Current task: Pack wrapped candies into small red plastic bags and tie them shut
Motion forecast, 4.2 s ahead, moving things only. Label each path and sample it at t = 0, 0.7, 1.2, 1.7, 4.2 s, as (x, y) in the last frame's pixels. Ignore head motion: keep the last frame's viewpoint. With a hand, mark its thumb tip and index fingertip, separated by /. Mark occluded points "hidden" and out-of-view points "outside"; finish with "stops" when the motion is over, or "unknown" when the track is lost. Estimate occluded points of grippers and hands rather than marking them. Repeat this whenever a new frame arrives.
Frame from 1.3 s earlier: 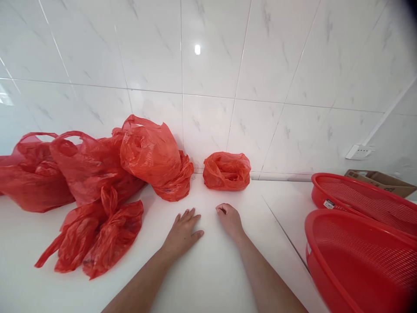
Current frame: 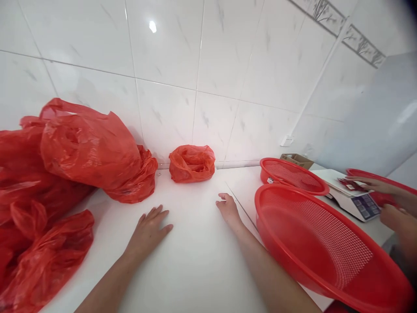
large red plastic colander basket: (323, 243) (323, 243) (323, 243) hidden (281, 215)
right hand: (217, 201)/(217, 196) (230, 214)/(230, 200) (259, 180)/(261, 176) unknown

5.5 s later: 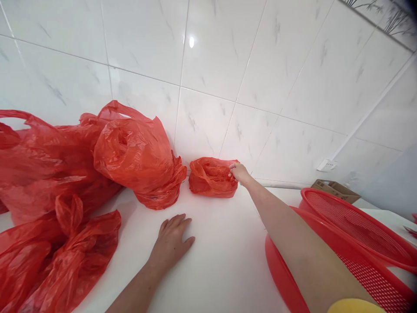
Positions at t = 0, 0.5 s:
left hand: (188, 237)/(190, 221) (222, 211)/(225, 195)
right hand: (233, 172)/(229, 168) (226, 182)/(223, 183)

